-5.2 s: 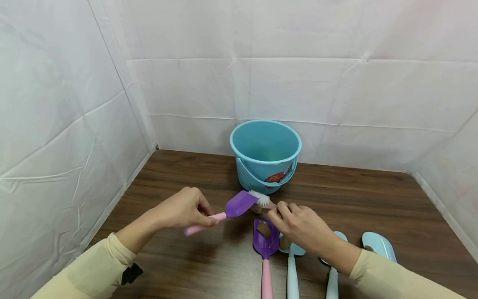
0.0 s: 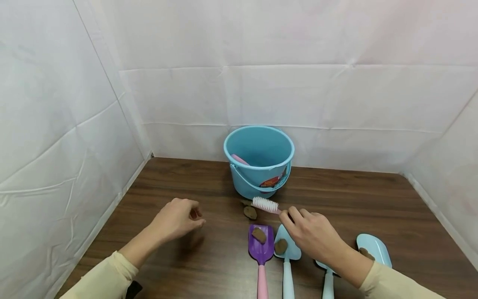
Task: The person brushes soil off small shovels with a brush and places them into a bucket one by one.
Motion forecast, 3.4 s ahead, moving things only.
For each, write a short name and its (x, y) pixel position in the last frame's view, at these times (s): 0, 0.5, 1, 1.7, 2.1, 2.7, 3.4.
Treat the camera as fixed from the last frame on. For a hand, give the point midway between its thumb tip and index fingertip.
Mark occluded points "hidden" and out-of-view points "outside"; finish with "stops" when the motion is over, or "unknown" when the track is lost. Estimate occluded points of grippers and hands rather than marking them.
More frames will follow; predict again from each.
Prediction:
purple shovel with pink handle: (261, 264) (261, 264) (261, 264) (261, 264) (253, 264) (250, 260) (232, 232)
brown soil clump: (259, 235) (259, 235) (259, 235) (259, 235) (265, 237) (265, 236) (248, 211)
left hand: (206, 218) (217, 223) (244, 252) (262, 275) (250, 270) (241, 270) (225, 240)

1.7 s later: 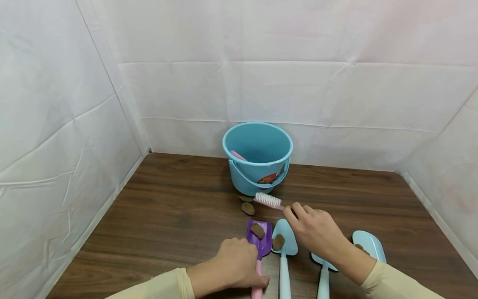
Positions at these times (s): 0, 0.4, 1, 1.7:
purple shovel with pink handle: (258, 259) (250, 259) (248, 255) (230, 228)
brown soil clump: (258, 231) (262, 233) (263, 232) (246, 207)
left hand: (259, 270) (247, 266) (239, 265) (223, 236)

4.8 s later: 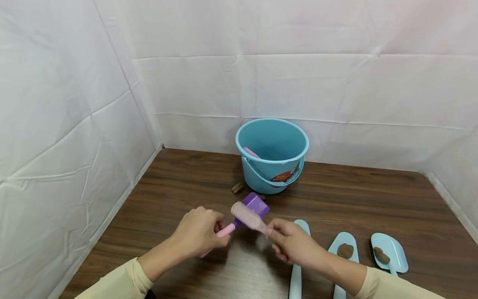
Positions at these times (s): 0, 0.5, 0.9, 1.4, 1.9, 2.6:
purple shovel with pink handle: (234, 224) (232, 227) (236, 227) (234, 226) (227, 218) (226, 208)
pink brush with white bristles: (259, 225) (277, 211) (260, 228) (280, 209) (286, 207) (261, 222)
left hand: (227, 233) (225, 234) (228, 235) (226, 234) (221, 226) (220, 218)
right hand: (269, 230) (281, 218) (270, 234) (285, 215) (290, 211) (275, 228)

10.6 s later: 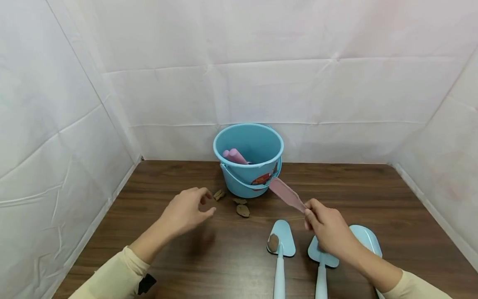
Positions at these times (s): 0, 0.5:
left hand: (217, 203) (230, 210)

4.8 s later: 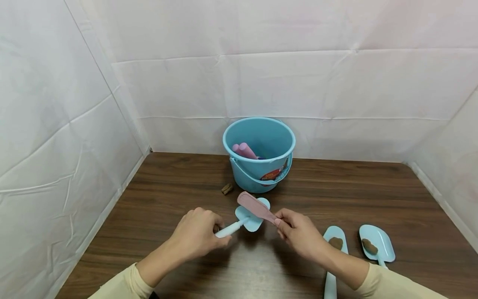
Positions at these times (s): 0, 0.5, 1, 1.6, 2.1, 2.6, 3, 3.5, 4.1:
pink brush with white bristles: (267, 214) (262, 221) (265, 221) (265, 217) (256, 227) (273, 213) (281, 209) (267, 219) (284, 211)
light blue triangular trowel: (238, 224) (238, 221) (238, 221) (238, 222) (235, 223) (235, 224) (231, 224) (233, 223) (225, 224)
left hand: (228, 233) (230, 229) (229, 230) (229, 231) (229, 229) (225, 233) (222, 233) (223, 233) (217, 234)
right hand: (274, 221) (270, 226) (272, 228) (273, 224) (266, 233) (281, 218) (286, 216) (276, 226) (289, 218)

